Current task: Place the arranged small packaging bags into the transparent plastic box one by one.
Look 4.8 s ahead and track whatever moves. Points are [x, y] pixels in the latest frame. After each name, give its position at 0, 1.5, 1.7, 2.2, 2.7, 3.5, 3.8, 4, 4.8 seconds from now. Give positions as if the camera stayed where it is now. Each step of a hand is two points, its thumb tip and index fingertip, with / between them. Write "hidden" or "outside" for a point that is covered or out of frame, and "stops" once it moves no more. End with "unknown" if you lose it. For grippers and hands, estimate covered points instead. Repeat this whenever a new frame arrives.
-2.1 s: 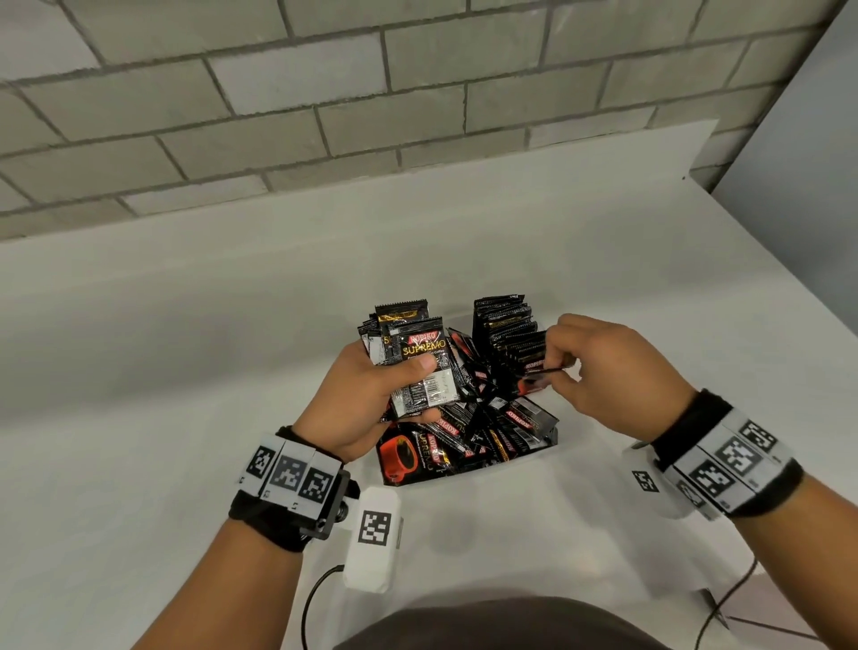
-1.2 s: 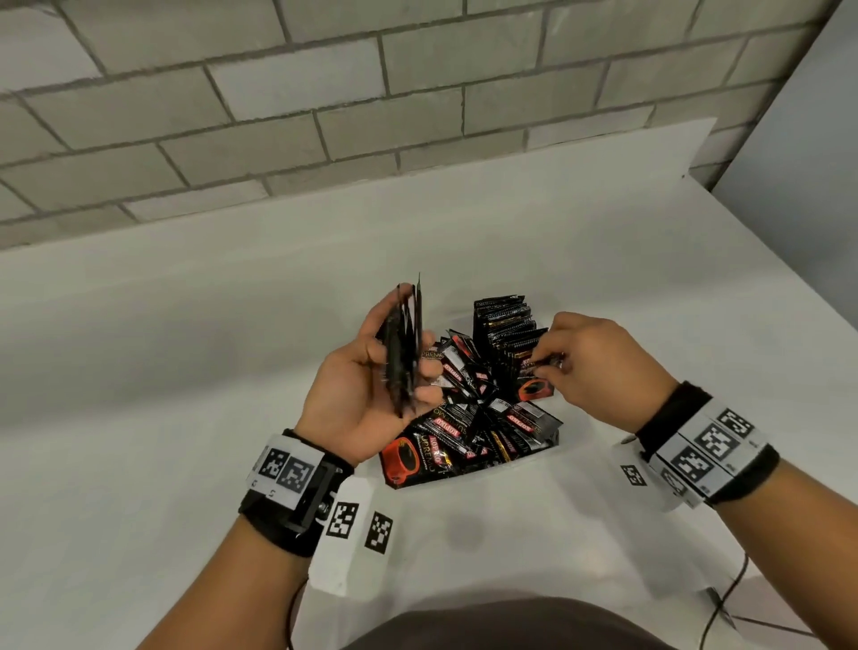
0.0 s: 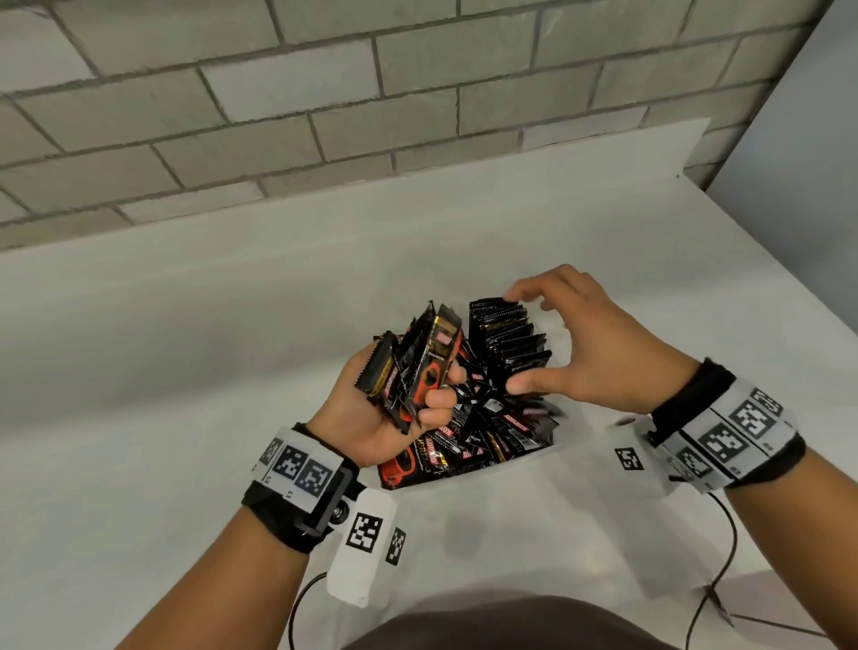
bunch of black coffee sachets: [413, 365] [420, 415] [431, 384] [433, 375] [425, 357] [416, 330] [420, 339] stops
small stack of black coffee sachets: hidden [460, 408] [477, 380] [482, 344] [522, 338] [498, 400] [486, 389] [485, 386] [487, 358]
left hand: [420, 335]/[462, 345] [429, 321]/[528, 395] [413, 300]/[508, 347] [474, 387]/[497, 359] [449, 374]/[463, 349] [438, 340]/[441, 325] [455, 355]/[459, 335] [455, 351]/[466, 337] [448, 357]/[455, 335]
right hand: [511, 388]/[505, 298] [451, 404]/[431, 372] [468, 376]/[456, 343] [482, 344]/[473, 301] [518, 326]/[510, 304] [490, 383]/[485, 359] [482, 380]/[467, 326] [488, 379]/[477, 332] [500, 346]/[487, 313]

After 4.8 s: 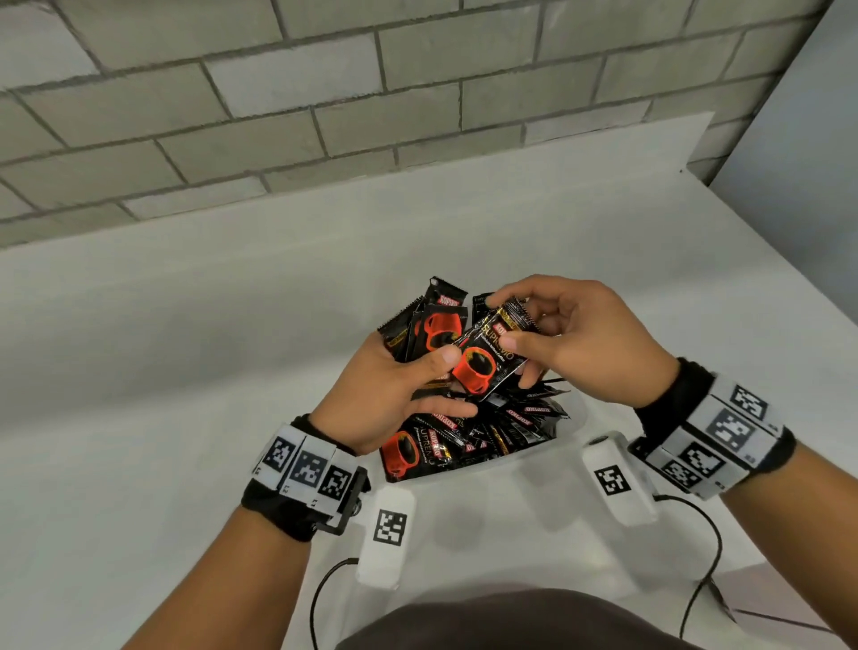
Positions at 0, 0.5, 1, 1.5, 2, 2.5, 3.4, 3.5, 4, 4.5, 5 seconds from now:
bunch of black coffee sachets: [426, 328] [413, 323] [391, 326] [388, 327] [497, 413] [511, 431] [473, 400] [451, 360] [432, 359] [423, 348] [418, 346]
small stack of black coffee sachets: [491, 351] [507, 343] [563, 422] [538, 366] [529, 376] [533, 375] [534, 380] stops
few black coffee sachets with red cups: hidden hidden hidden hidden hidden hidden hidden hidden [463, 348] [508, 336] [497, 366]
left hand: [452, 350]/[459, 328] [439, 342]/[448, 335] [416, 345]/[423, 336] [414, 347]/[418, 337] [488, 429]/[509, 411] [472, 432]/[506, 411] [462, 421]/[481, 410] [458, 387]/[478, 374] [455, 334]/[480, 337] [439, 348]/[446, 331] [429, 333]/[449, 333]
right hand: [503, 339]/[491, 306] [517, 333]/[493, 300] [564, 411]/[548, 415] [544, 358]/[531, 354] [539, 366]/[529, 362] [541, 370]/[532, 371] [535, 392]/[524, 329] [533, 381]/[520, 323] [477, 350]/[478, 309] [530, 320]/[529, 278] [504, 358]/[496, 326]

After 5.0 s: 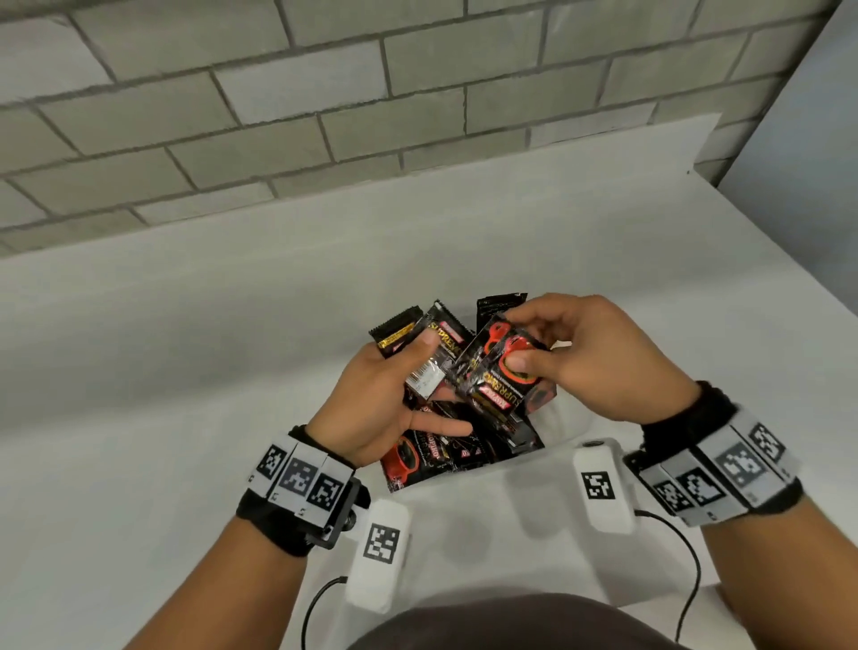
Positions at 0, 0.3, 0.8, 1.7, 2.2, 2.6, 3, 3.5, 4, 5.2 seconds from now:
bunch of black coffee sachets: [422, 348] [425, 335] [414, 317] [408, 334] [417, 345] [421, 343] [432, 353] [413, 358] [421, 343] [482, 357]
few black coffee sachets with red cups: [501, 369] [511, 295] [474, 360] [557, 369] [543, 389] [548, 400] stops
few black coffee sachets with red cups: hidden hidden hidden hidden [429, 346] [482, 347] [534, 316] [485, 349] [530, 308] [493, 350]
left hand: [434, 336]/[454, 336] [459, 357]/[471, 338] [454, 339]/[453, 311] [434, 323]/[440, 326] [413, 348]/[445, 338] [461, 358]/[472, 333] [437, 362]/[465, 350] [457, 359]/[460, 334] [419, 358]/[424, 351] [452, 355]/[469, 337]
right hand: [509, 360]/[500, 329] [527, 305]/[531, 304] [477, 346]/[472, 335] [545, 364]/[546, 361] [536, 395]/[528, 350] [494, 341]/[503, 321] [519, 332]/[533, 337] [490, 357]/[498, 294] [528, 322]/[528, 287] [499, 337]/[472, 319]

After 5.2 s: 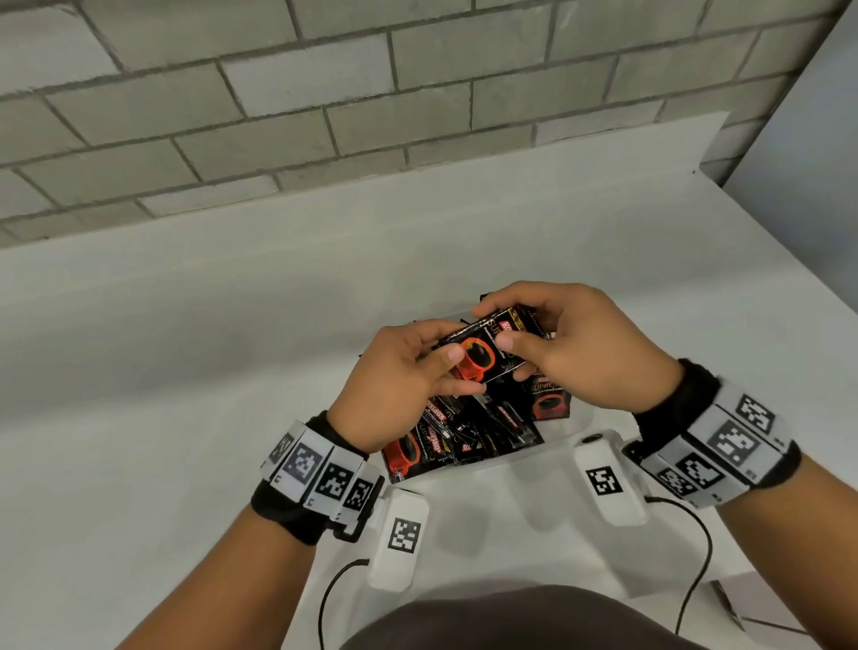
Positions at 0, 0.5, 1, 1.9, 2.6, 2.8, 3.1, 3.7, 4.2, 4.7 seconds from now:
few black coffee sachets with red cups: [496, 343] [555, 394] [552, 401] [551, 400] [543, 410] [543, 410] [543, 410] [543, 410] [543, 410] hidden
handful of black coffee sachets: hidden hidden hidden [520, 430] [428, 340] [432, 333] [441, 350] [442, 366] [449, 365] [421, 361]
black coffee sachet with red cup: hidden hidden hidden hidden [453, 330] [458, 309] [493, 322] [473, 354] [501, 366] [549, 407]
left hand: [455, 349]/[472, 332] [476, 393]/[484, 366] [478, 433]/[531, 418] [503, 417]/[533, 419] [413, 335]/[426, 317] [418, 333]/[425, 312] [448, 343]/[455, 325] [455, 345]/[463, 326] [465, 359]/[465, 333] [421, 361]/[425, 333]
right hand: [502, 332]/[476, 313] [554, 387]/[525, 379] [556, 394]/[534, 377] [561, 391]/[532, 369] [548, 389]/[540, 336] [521, 328]/[528, 304] [494, 332]/[499, 312] [514, 392]/[470, 364] [513, 351]/[509, 325] [559, 399]/[552, 388]

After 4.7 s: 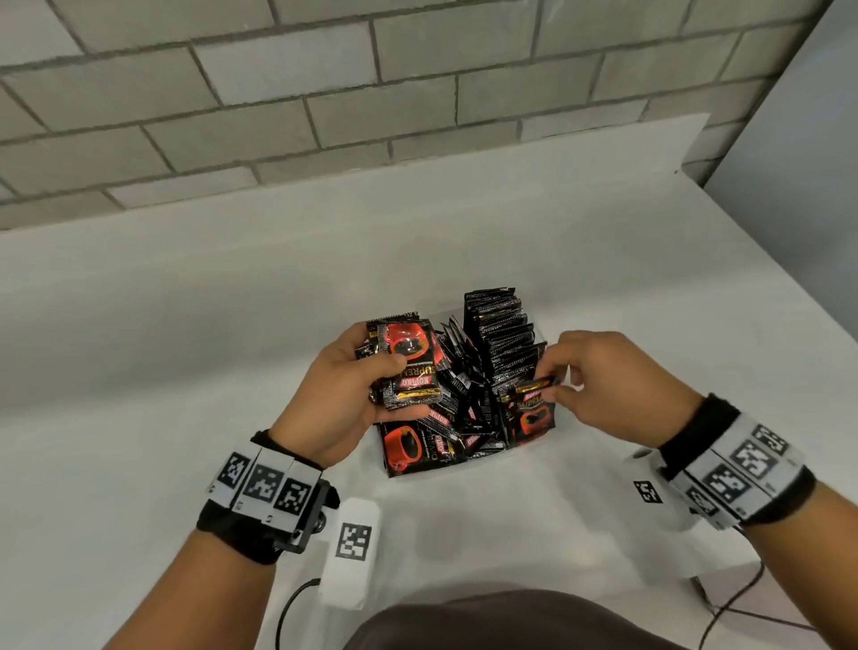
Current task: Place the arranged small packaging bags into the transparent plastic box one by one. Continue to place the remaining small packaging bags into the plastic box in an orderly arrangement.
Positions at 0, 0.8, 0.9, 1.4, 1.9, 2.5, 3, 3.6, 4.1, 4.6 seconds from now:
handful of black coffee sachets: [404, 360] [420, 364] [416, 365] [420, 364] [435, 372] [406, 363] [423, 362] [524, 410] [534, 416] [534, 415]
few black coffee sachets with red cups: [409, 362] [500, 360] [508, 335] [471, 348] [496, 362] [532, 408] [530, 416] hidden hidden hidden
left hand: [403, 361]/[407, 333] [427, 361]/[427, 338] [424, 364]/[423, 338] [439, 359]/[442, 333] [457, 370]/[459, 347] [402, 368]/[405, 342] [415, 373]/[413, 346] [512, 401]/[498, 375] [424, 389]/[433, 378] [416, 357]/[466, 324]
right hand: [542, 399]/[535, 388] [500, 345]/[490, 320] [511, 329]/[531, 318] [472, 370]/[490, 308] [494, 349]/[492, 332] [529, 409]/[525, 389] [535, 414]/[530, 411] [525, 387]/[512, 362] [556, 415]/[555, 408] [537, 419]/[527, 394]

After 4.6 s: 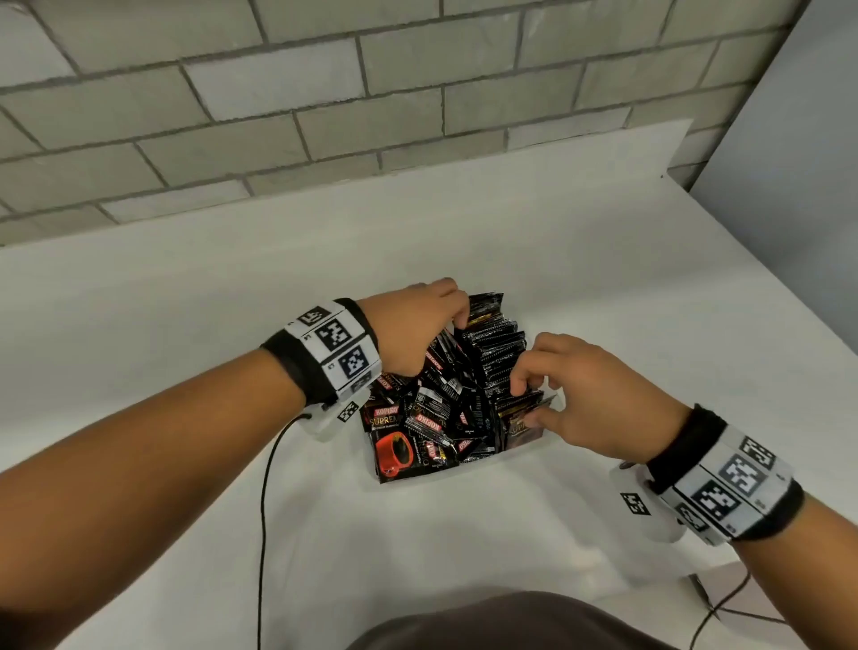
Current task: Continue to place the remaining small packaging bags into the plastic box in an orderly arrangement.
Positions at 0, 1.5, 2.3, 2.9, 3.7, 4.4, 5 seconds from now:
bunch of black and red coffee sachets: hidden [346, 299] [362, 369] [346, 380] [318, 388] [337, 369] [314, 385]
pair of black coffee sachets: hidden hidden [444, 311] [382, 388] hidden hidden hidden
left hand: [406, 363]/[456, 330] [346, 308]/[356, 283] [362, 370]/[335, 301] [353, 362]/[357, 323] [323, 379]/[316, 338] [342, 363]/[331, 325] [316, 379]/[308, 342]
right hand: [526, 422]/[515, 397] [459, 437]/[461, 396] [462, 310]/[449, 273] [371, 387]/[357, 361] [424, 358]/[419, 350] [388, 334]/[382, 316] [442, 390]/[427, 353]

